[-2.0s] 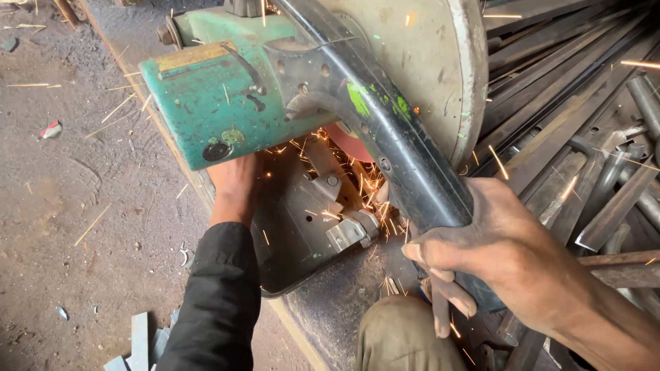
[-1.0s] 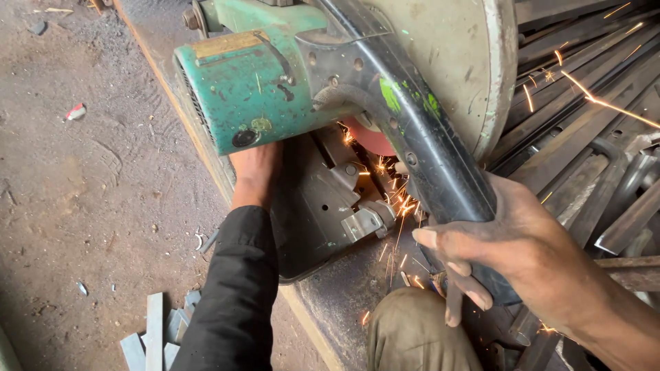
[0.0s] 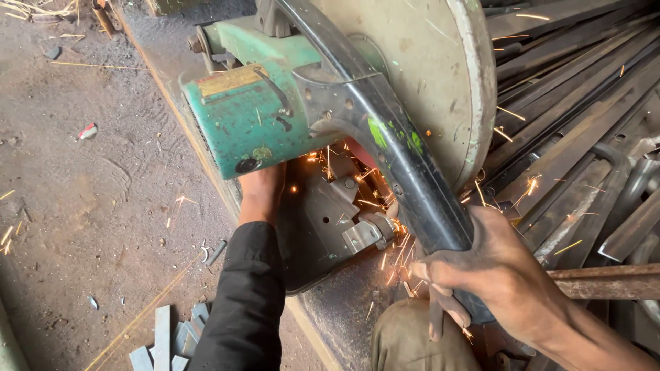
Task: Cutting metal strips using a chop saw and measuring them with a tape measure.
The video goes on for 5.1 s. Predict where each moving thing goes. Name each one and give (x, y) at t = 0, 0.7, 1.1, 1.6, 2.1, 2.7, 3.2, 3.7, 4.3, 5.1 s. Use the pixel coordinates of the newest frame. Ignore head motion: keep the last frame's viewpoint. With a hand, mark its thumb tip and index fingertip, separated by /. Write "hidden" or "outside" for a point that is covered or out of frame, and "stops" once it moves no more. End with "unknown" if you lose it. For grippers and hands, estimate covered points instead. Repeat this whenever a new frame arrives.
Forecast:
green chop saw head with black handle: (356, 115) (356, 121) (357, 123) (351, 122) outside outside outside (591, 4) (563, 13) (544, 7)
flat grey metal strip: hidden hidden hidden hidden (287, 109) (286, 125) (347, 172) (395, 189) (403, 176) (410, 174)
left hand: (283, 137)/(278, 130) (284, 140)/(280, 130) (286, 143)/(279, 131) (286, 150)/(280, 136) (275, 143)/(286, 117) (283, 154)/(279, 130) (350, 182)/(338, 163) (406, 181)/(399, 174) (404, 170)/(413, 158) (406, 169)/(419, 169)
right hand: (429, 268)/(425, 244) (418, 274)/(408, 235) (417, 276)/(397, 232) (406, 282)/(393, 228) (518, 67)/(492, 67) (517, 61)/(483, 91) (581, 56)/(530, 88) (602, 52)/(516, 82) (593, 61)/(498, 84) (591, 59)/(502, 78)

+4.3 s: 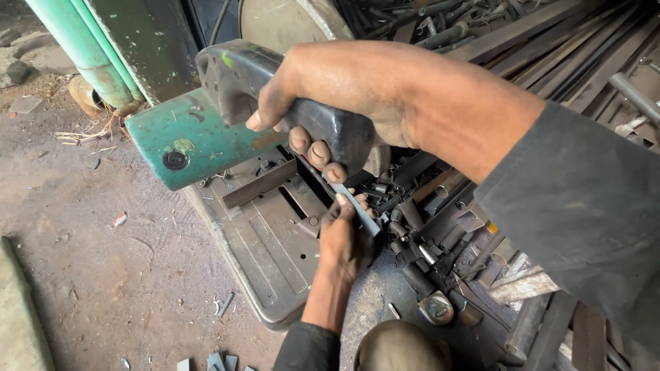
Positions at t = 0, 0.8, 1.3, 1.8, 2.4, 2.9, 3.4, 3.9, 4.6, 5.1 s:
flat grey metal strip: (354, 207) (353, 205) (349, 206) (352, 204) (380, 209) (376, 229) (367, 217) (342, 204) (138, 306) (138, 306)
left hand: (348, 201)/(355, 191) (345, 200)/(358, 198) (342, 203)/(345, 185) (345, 194)/(363, 199) (375, 208)/(379, 210) (376, 223)/(377, 216) (365, 211)/(369, 202) (337, 200)/(341, 192) (158, 345)/(162, 366) outside
right hand: (266, 118)/(264, 133) (265, 117)/(268, 130) (269, 115)/(269, 128) (274, 118)/(275, 132) (283, 124)/(284, 129) (283, 119)/(288, 126) (280, 121)/(283, 127) (278, 120)/(284, 121) unknown

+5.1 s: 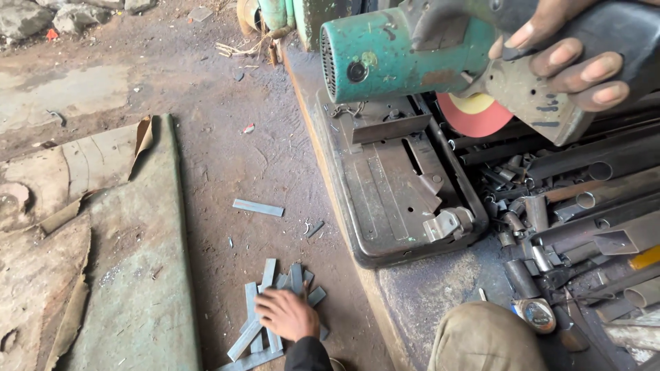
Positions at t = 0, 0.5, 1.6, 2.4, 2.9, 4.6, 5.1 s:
flat grey metal strip: (301, 315) (308, 308) (426, 344) (421, 342) (419, 341) (453, 350) (454, 347)
blue and white tape measure: (534, 315) (534, 315) (512, 316) (422, 296) outside outside outside
left hand: (303, 293)/(265, 290) (303, 287)/(278, 301) (364, 303)/(397, 285) (365, 291)/(411, 277) (374, 299)/(393, 307) (389, 291)/(391, 273) (387, 291)/(390, 275)

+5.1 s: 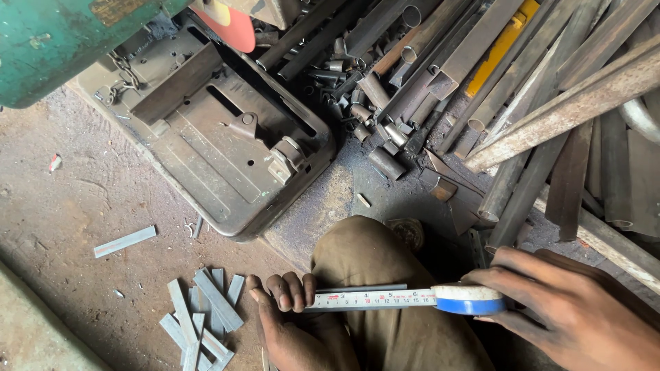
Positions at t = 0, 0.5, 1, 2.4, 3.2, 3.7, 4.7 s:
green chop saw head with black handle: (134, 12) (134, 12) (134, 12) outside outside outside outside
flat grey metal strip: (353, 295) (326, 317) hidden (161, 133) (213, 112) stops
blue and white tape measure: (468, 300) (426, 298) (414, 273) (423, 232) stops
left hand: (252, 296)/(253, 272) (229, 343)/(245, 313) unknown
right hand: (503, 327)/(480, 278) (459, 320)/(442, 281) (436, 278)/(422, 250) outside outside outside outside

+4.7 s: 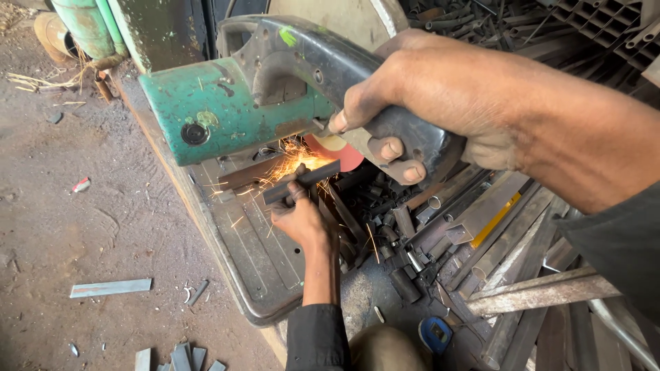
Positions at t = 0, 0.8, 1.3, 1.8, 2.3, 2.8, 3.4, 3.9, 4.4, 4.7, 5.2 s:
flat grey metal strip: (301, 181) (300, 180) (300, 180) (300, 177) (301, 178) (301, 179) (309, 182) (304, 213) (321, 198) (330, 226) (342, 227)
left hand: (293, 178)/(300, 170) (290, 176)/(296, 173) (291, 178)/(300, 172) (290, 176)/(297, 170) (291, 175)/(297, 169) (291, 176)/(295, 170) (294, 180)/(298, 177) (301, 221)/(308, 209) (330, 253)/(341, 212) (345, 239)/(348, 223) (360, 246)/(323, 220)
right hand: (341, 120)/(341, 124) (342, 118)/(339, 122) (339, 118)/(336, 121) (341, 120)/(337, 120) (341, 123)/(338, 121) (347, 118)/(345, 123) (343, 119)/(347, 116) (363, 111)/(355, 121) (367, 112)/(353, 126) stops

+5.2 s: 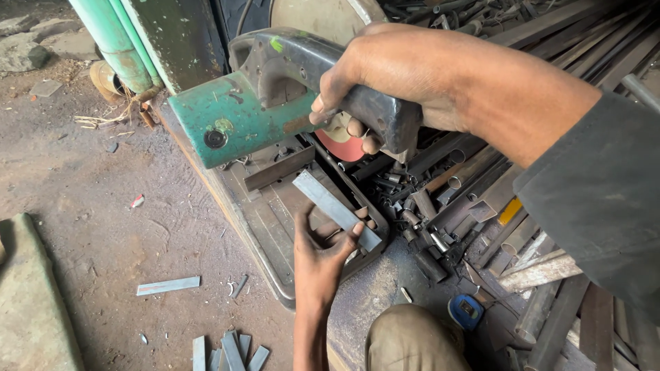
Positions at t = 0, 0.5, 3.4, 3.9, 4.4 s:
flat grey metal strip: (336, 210) (333, 211) (152, 290) stops
flat grey metal strip: (233, 353) (233, 353) (233, 353) (213, 368) (185, 331)
left hand: (357, 226)/(324, 207) (341, 215)/(342, 199) (196, 338)/(178, 342) (226, 367)/outside (173, 321)/(164, 324)

